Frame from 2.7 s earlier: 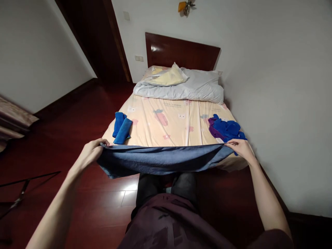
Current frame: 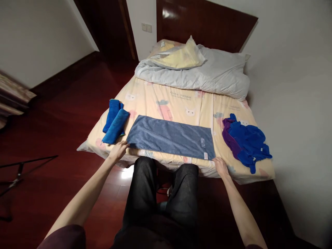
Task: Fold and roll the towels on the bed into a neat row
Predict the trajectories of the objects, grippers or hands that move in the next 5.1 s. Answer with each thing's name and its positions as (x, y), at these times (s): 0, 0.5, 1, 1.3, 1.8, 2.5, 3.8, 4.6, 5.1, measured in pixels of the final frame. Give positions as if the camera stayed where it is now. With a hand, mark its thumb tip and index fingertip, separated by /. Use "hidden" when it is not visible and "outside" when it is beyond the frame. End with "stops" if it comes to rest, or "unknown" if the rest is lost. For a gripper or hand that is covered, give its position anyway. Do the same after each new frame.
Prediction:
left hand: (125, 149)/(131, 148) (156, 137)/(158, 130) (158, 140)/(158, 131) (157, 139)/(155, 130) (152, 135)/(150, 128) (147, 116)/(145, 117) (139, 136)/(137, 130) (139, 126)/(140, 120) (137, 167)/(133, 159)
right hand: (217, 164)/(211, 162) (178, 139)/(176, 134) (172, 141)/(174, 135) (197, 141)/(200, 136) (202, 143)/(205, 137) (206, 129)/(207, 131) (206, 149)/(209, 142) (208, 136)/(211, 129) (206, 175)/(208, 167)

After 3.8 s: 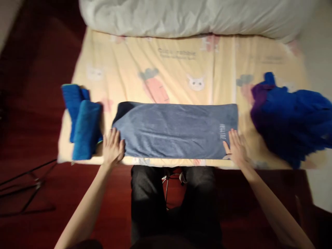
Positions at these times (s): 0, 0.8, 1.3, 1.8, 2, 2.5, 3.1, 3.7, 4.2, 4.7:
grey-blue towel: (175, 131) (175, 131) (175, 131) (175, 131) (175, 131) (175, 131) (172, 130) (171, 132) (169, 155) outside
left hand: (123, 140)/(119, 130) (118, 123)/(118, 113) (131, 183)/(125, 170) (159, 198)/(160, 186) (174, 184)/(174, 174) (176, 160)/(178, 159) (174, 157)/(176, 154) (173, 166)/(175, 164) (156, 205)/(156, 202) unknown
right hand: (225, 141)/(230, 129) (228, 121)/(233, 109) (226, 181)/(228, 167) (199, 205)/(201, 191) (196, 188)/(190, 183) (179, 113)/(176, 110) (174, 104)/(174, 105) (177, 96)/(175, 93) (188, 70)/(188, 70) unknown

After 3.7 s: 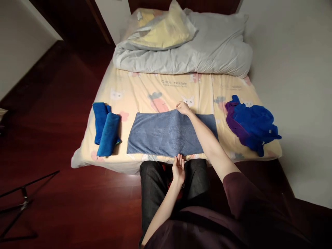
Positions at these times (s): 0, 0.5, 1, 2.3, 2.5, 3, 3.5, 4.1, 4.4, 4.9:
grey-blue towel: (174, 133) (177, 138) (177, 159) (189, 182) (184, 141) (178, 126) (176, 137) (177, 140) stops
left hand: (176, 158)/(178, 156) (171, 167)/(170, 168) (116, 157)/(118, 145) (145, 137)/(136, 128) (147, 103)/(136, 95) (148, 138)/(146, 133) (155, 153)/(152, 148) (157, 161)/(152, 157) (157, 161)/(153, 155) (159, 125)/(155, 127)
right hand: (177, 109)/(175, 107) (186, 95)/(185, 94) (234, 106)/(226, 99) (234, 139)/(232, 130) (224, 112)/(225, 107) (205, 139)/(204, 135) (198, 152)/(200, 151) (200, 159)/(203, 157) (200, 159)/(204, 156) (192, 129)/(195, 129)

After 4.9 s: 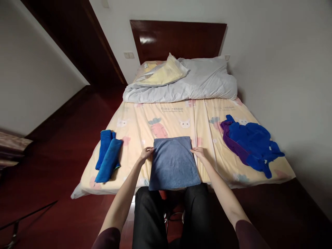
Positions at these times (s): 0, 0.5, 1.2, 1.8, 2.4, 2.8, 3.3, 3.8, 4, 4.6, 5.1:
left hand: (156, 147)/(153, 149) (156, 137)/(154, 138) (161, 145)/(160, 139) (159, 163)/(158, 154) (165, 156)/(164, 147) (159, 142)/(156, 136) (153, 194)/(149, 182) (153, 187)/(159, 179) (152, 185)/(158, 178) (149, 185)/(155, 177) (149, 179)/(151, 179)
right hand: (188, 150)/(192, 150) (187, 136)/(188, 137) (183, 142)/(184, 136) (188, 156)/(189, 148) (188, 172)/(188, 162) (188, 171)/(188, 161) (191, 173)/(190, 165) (196, 184)/(190, 175) (196, 183)/(189, 175) (197, 181)/(191, 175) (196, 177)/(194, 174)

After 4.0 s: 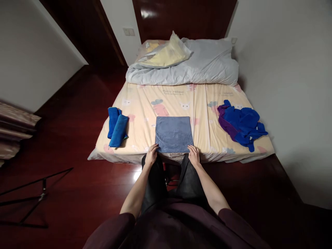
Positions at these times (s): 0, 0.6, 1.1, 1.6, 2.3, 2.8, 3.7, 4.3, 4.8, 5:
left hand: (155, 153)/(160, 148) (153, 153)/(158, 147) (153, 148)/(154, 149) (152, 146)/(154, 149) (152, 146)/(153, 150) (153, 147)/(153, 148) (158, 150)/(160, 145) (153, 151)/(158, 144) (152, 150)/(155, 145) (152, 147)/(153, 146)
right hand: (191, 153)/(186, 147) (193, 152)/(188, 147) (192, 148)/(190, 147) (192, 145)/(191, 147) (191, 145)/(190, 147) (191, 145)/(191, 147) (190, 151)/(185, 147) (191, 152)/(187, 145) (192, 151)/(188, 146) (191, 149)/(190, 146)

